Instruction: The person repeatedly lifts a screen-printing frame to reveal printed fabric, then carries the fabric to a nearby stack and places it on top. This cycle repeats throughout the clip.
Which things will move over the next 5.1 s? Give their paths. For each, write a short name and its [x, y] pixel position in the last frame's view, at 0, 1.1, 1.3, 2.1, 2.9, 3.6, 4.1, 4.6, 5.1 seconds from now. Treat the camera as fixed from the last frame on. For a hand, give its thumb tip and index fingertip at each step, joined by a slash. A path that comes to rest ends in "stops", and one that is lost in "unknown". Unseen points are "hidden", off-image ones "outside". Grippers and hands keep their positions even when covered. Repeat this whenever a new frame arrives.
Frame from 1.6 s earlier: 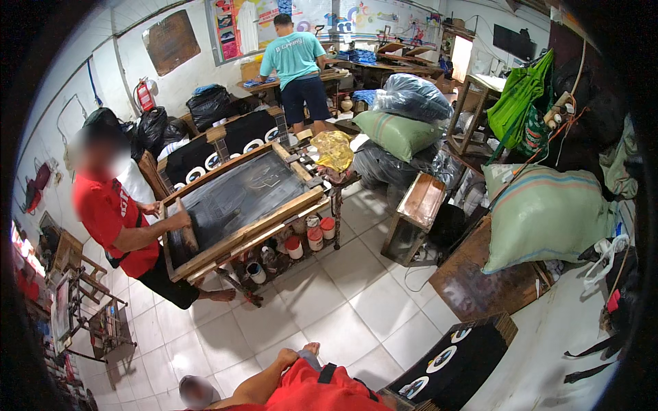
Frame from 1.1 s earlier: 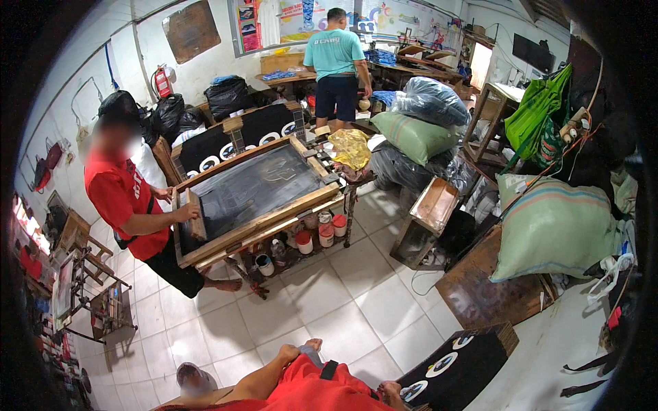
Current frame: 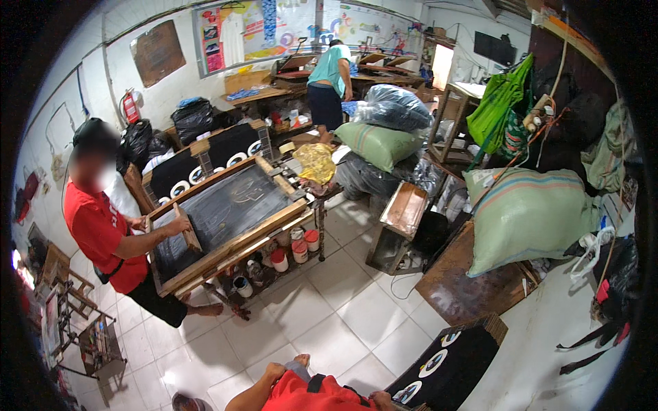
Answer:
board with black cat-print fabric: hidden hidden hidden hidden [235, 242] [222, 215] [228, 262] [303, 347] [388, 292]
left hand: [286, 373]/[285, 373] [288, 370]/[287, 369] [287, 364]/[286, 365] [283, 323]/[283, 325] [245, 264]/[248, 264] [229, 242]/[228, 243] [218, 328]/[212, 332] [250, 406]/[255, 393] [278, 311]/[307, 315]
right hand: [368, 398]/[368, 397] [372, 399]/[373, 398] [372, 398]/[372, 399] [364, 366]/[362, 366] [368, 379]/[367, 379] [365, 362]/[366, 360] [391, 349]/[389, 349] [511, 307]/[505, 315] outside

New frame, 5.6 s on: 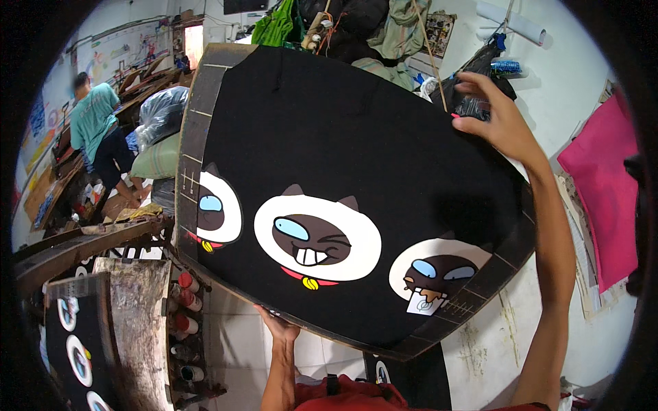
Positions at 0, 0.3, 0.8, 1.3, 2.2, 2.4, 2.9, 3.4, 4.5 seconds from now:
board with black cat-print fabric: [344, 200] [352, 217] [346, 312] [367, 307] [369, 275] [368, 276] [367, 274] [367, 272] [368, 267]
left hand: [255, 308]/[279, 293] [265, 292]/[287, 292] [251, 390]/[254, 401] [277, 354]/[278, 360] [293, 360]/[294, 367] [292, 356]/[293, 363] [294, 360]/[294, 367] [294, 357]/[293, 364] [264, 350]/[264, 354]
right hand: [465, 124]/[466, 90] [435, 179]/[428, 169] [365, 298]/[367, 293] [388, 298]/[390, 294] [382, 269]/[386, 266] [383, 269]/[387, 267] [383, 269]/[387, 267] [384, 265]/[389, 262] [399, 330]/[404, 322]

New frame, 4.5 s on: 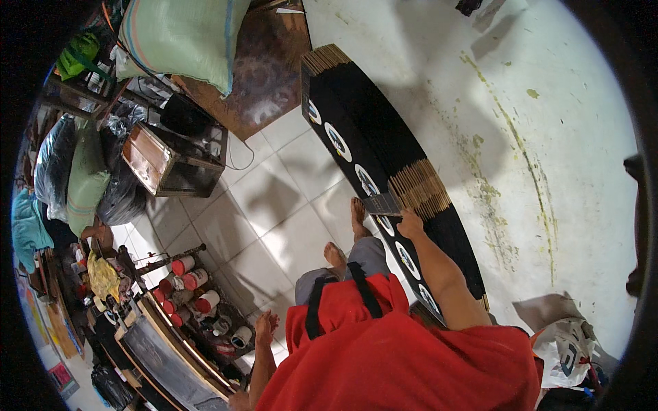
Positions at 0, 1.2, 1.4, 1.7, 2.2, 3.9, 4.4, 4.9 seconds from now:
left hand: [269, 311]/[272, 312] [270, 292]/[272, 293] [271, 282]/[274, 282] [291, 292]/[294, 291] [302, 270]/[306, 271] [238, 250]/[244, 251] [257, 258]/[262, 258] [245, 251]/[250, 253]
right hand: [400, 226]/[404, 211] [392, 262]/[400, 250] [391, 265]/[397, 256] [384, 225]/[388, 219] [363, 189]/[366, 183] [323, 152]/[331, 150] stops

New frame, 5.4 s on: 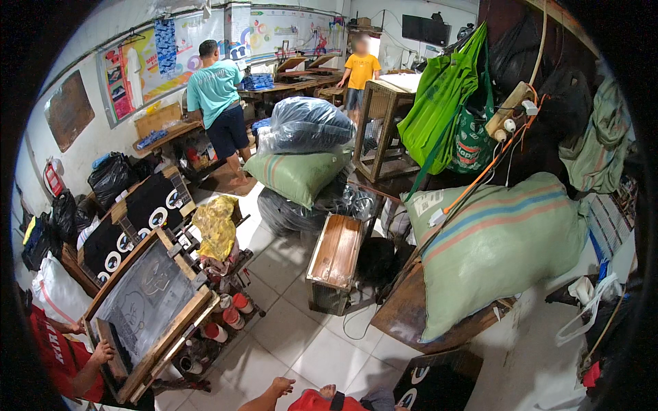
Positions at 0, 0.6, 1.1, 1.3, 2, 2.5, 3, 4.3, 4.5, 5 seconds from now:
left hand: [295, 381]/[292, 384] [293, 390]/[291, 393] outside outside outside outside outside outside outside [228, 406]/[230, 406]
right hand: [391, 407]/outside outside outside outside outside outside outside outside outside outside

